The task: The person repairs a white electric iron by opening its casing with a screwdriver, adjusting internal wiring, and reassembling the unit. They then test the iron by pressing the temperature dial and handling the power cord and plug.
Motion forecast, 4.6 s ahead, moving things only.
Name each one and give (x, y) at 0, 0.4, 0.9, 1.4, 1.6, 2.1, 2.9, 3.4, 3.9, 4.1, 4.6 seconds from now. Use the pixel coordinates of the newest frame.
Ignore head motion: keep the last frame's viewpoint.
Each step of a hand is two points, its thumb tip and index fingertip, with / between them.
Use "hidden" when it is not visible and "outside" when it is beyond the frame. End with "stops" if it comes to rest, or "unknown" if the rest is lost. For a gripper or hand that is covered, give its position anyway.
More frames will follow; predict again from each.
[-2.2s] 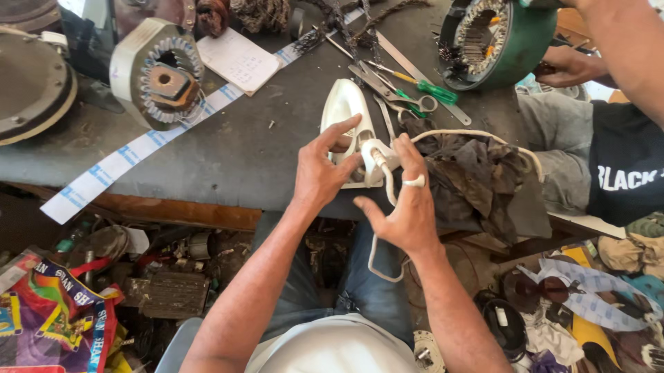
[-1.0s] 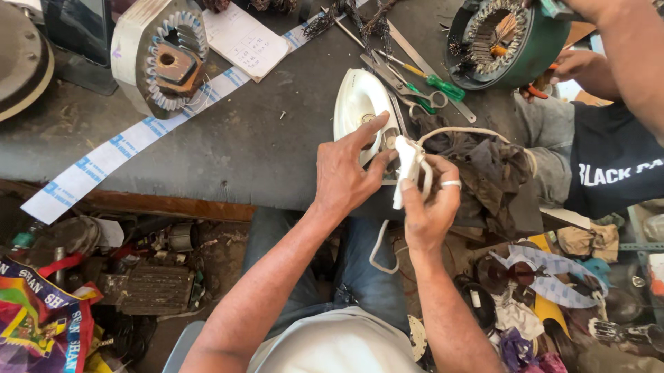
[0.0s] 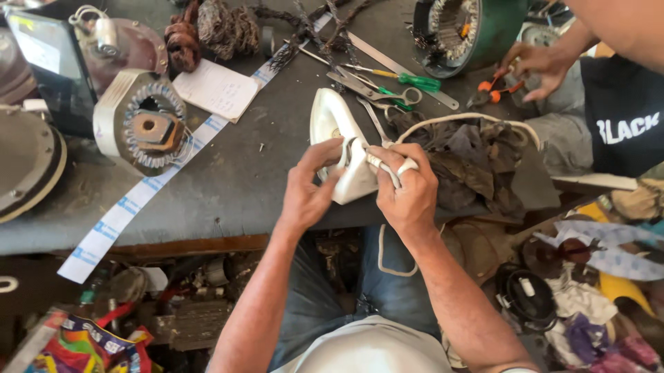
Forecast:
white electric iron: (334, 135) (341, 130) (346, 123) (347, 124) (348, 125) (331, 128) (324, 131) (325, 139) (331, 133) (338, 132) (344, 130)
white iron rear cover: (356, 173) (363, 165) (369, 155) (365, 158) (364, 160) (353, 160) (357, 162) (363, 171) (357, 167) (361, 166) (360, 163)
white power cord with plug: (392, 176) (387, 171) (391, 163) (382, 167) (399, 242) (382, 161) (390, 162) (383, 157) (390, 160) stops
left hand: (345, 169)/(341, 136) (363, 179)/(352, 138) (362, 172)/(352, 129) (365, 171)/(352, 126) (362, 177)/(353, 128) (358, 182)/(345, 162) (344, 166)/(336, 143) (361, 169)/(354, 137) (362, 169)/(352, 138) (366, 171)/(356, 134) (360, 169)/(356, 128)
right hand: (377, 166)/(373, 147) (375, 164)/(373, 136) (369, 152)/(370, 136) (368, 158)/(366, 140) (370, 161)/(366, 140) (374, 155)/(371, 137) (370, 151)/(370, 134) (365, 152)/(362, 139) (365, 161)/(365, 137) (368, 161)/(368, 136) (366, 168)/(365, 133)

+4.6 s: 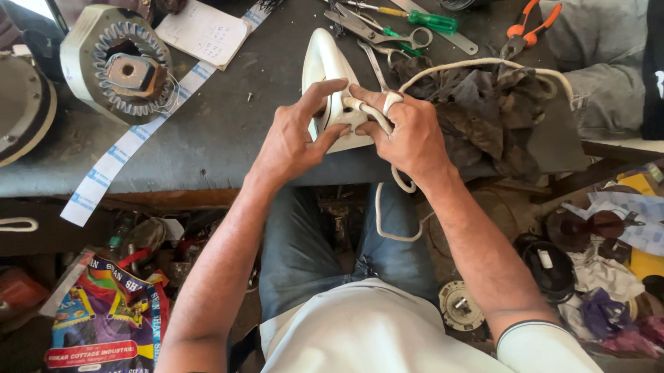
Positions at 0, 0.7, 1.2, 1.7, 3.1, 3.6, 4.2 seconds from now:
white electric iron: (330, 83) (326, 72) (325, 66) (327, 74) (327, 88) (365, 106) (361, 228)
white iron rear cover: (349, 122) (341, 113) (345, 110) (344, 119) (350, 117) (380, 114) (402, 264)
white power cord with plug: (383, 122) (365, 139) (369, 136) (376, 135) (393, 112) (426, 111) (445, 253)
left hand: (349, 130)/(342, 81) (344, 124)/(321, 76) (343, 116)/(333, 76) (348, 128)/(329, 99) (345, 122)/(328, 71) (377, 108)/(357, 64) (381, 275)/(354, 234)
right hand: (358, 128)/(354, 86) (370, 134)/(357, 96) (369, 131)/(360, 95) (362, 125)/(355, 87) (358, 124)/(359, 84) (388, 120)/(400, 62) (416, 264)/(432, 190)

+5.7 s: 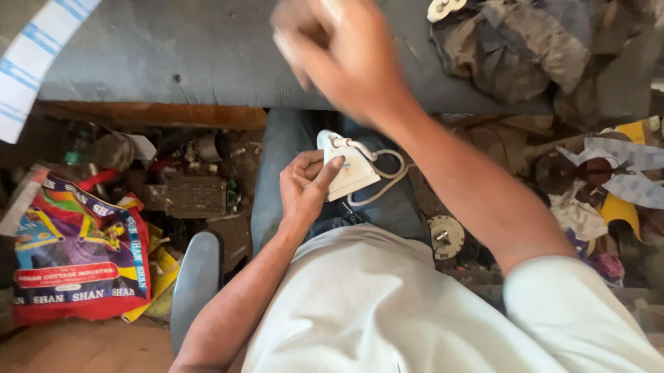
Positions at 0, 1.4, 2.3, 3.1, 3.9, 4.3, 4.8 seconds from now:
white iron rear cover: (349, 171) (353, 168) (355, 168) (357, 169) (359, 170) stops
white power cord with plug: (396, 159) (372, 121) (373, 119) (375, 120) (374, 113) (375, 115) (370, 111)
right hand: (278, 22)/(280, 15) (359, 163)/(356, 146) (365, 153)/(358, 147) (372, 161)/(360, 150) (368, 156)/(363, 148) (374, 155)/(360, 152) (365, 160)/(358, 151)

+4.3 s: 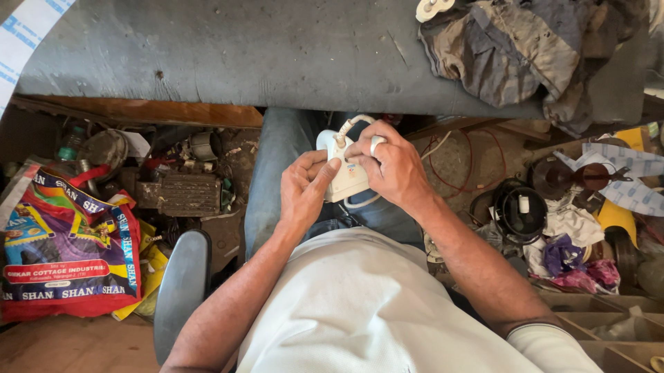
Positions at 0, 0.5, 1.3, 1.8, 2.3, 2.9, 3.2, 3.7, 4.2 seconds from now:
white electric iron: (340, 167) (344, 170) (345, 171) (345, 171) (343, 173) (343, 172) (342, 171) (343, 170) (347, 200)
white iron rear cover: (347, 173) (350, 175) (352, 177) (352, 176) (349, 178) (350, 177) (348, 177) (348, 175) (351, 205)
white power cord with plug: (364, 118) (359, 114) (352, 116) (367, 116) (367, 118) (365, 117) (364, 118) (365, 119) (378, 157)
left hand: (336, 163)/(335, 155) (336, 165)/(334, 157) (337, 167)/(335, 158) (338, 167)/(337, 158) (336, 167)/(335, 158) (338, 167)/(336, 159) (337, 167)/(335, 159) (334, 167)/(333, 160) (334, 174)/(332, 173)
right hand: (363, 158)/(349, 154) (353, 162)/(346, 154) (356, 165)/(348, 157) (356, 161)/(353, 150) (362, 152)/(347, 142) (355, 165)/(351, 158) (356, 164)/(355, 157) (366, 163)/(361, 150) (353, 169)/(344, 144)

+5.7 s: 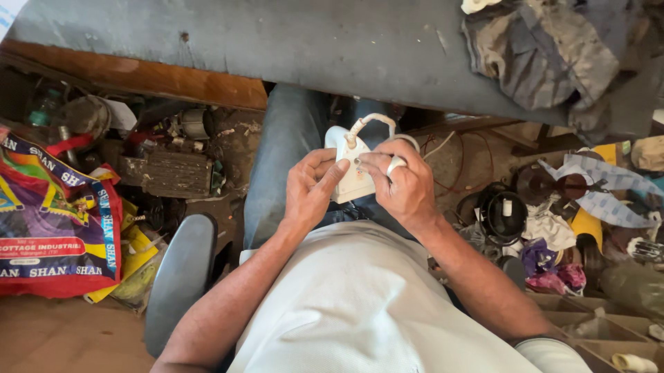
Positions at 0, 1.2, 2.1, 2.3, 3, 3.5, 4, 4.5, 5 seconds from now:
white electric iron: (349, 165) (355, 166) (381, 171) (384, 176) (369, 191) (354, 207) (360, 197) (362, 182) (363, 186)
white iron rear cover: (354, 171) (359, 172) (383, 178) (386, 183) (372, 196) (356, 213) (362, 202) (364, 187) (365, 191)
white power cord with plug: (387, 121) (388, 125) (419, 134) (422, 140) (422, 148) (408, 169) (406, 160) (410, 139) (409, 144)
green screwdriver with yellow sleeve: hidden hidden hidden hidden hidden outside outside (570, 182) (479, 195)
dirty grey rag: (545, 54) (545, 54) (545, 54) (545, 54) (545, 54) (610, 83) (568, 58) stops
left hand: (346, 164)/(344, 153) (346, 167)/(345, 158) (369, 172)/(367, 165) (368, 175)/(367, 167) (359, 185)/(357, 178) (345, 197)/(345, 191) (345, 193)/(343, 191) (352, 178)/(350, 169) (355, 179)/(352, 173)
right hand: (363, 165)/(363, 157) (372, 169)/(372, 153) (380, 201)/(386, 145) (381, 203)/(393, 142) unknown

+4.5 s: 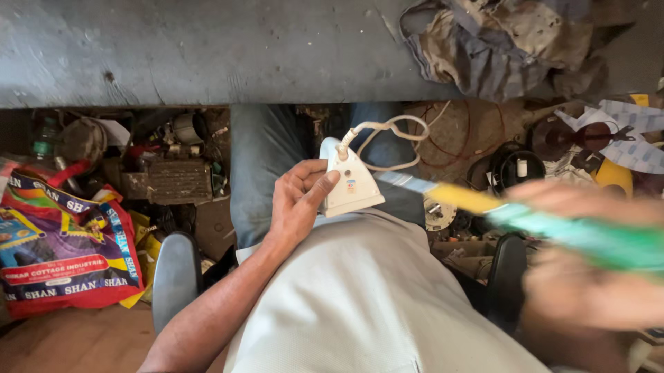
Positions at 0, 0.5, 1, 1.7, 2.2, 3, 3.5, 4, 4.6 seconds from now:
white electric iron: (348, 178) (348, 183) (348, 181) (349, 181) (348, 183) (353, 183) (356, 186) (376, 205) (440, 256)
white iron rear cover: (351, 183) (352, 188) (351, 186) (352, 187) (352, 189) (357, 188) (360, 193) (379, 221) (453, 283)
white power cord with plug: (394, 126) (393, 132) (394, 126) (395, 128) (395, 131) (396, 130) (403, 131) (448, 130) outside
green screwdriver with yellow sleeve: (508, 214) (431, 213) (416, 196) (411, 201) (400, 207) (388, 212) (399, 220) hidden hidden
left hand: (335, 177)/(335, 165) (337, 178)/(337, 169) (338, 179)/(338, 167) (338, 180)/(338, 169) (339, 181)/(339, 169) (342, 180)/(343, 170) (343, 186)/(346, 174) (353, 211)/(357, 183) (410, 277)/(403, 193)
right hand: (516, 207)/(579, 172) (453, 234)/(503, 215) (407, 219)/(433, 202) (398, 232)/(421, 197) (419, 226)/(414, 204) (397, 233)/(394, 210) (395, 247)/(415, 238) outside/(566, 367) outside

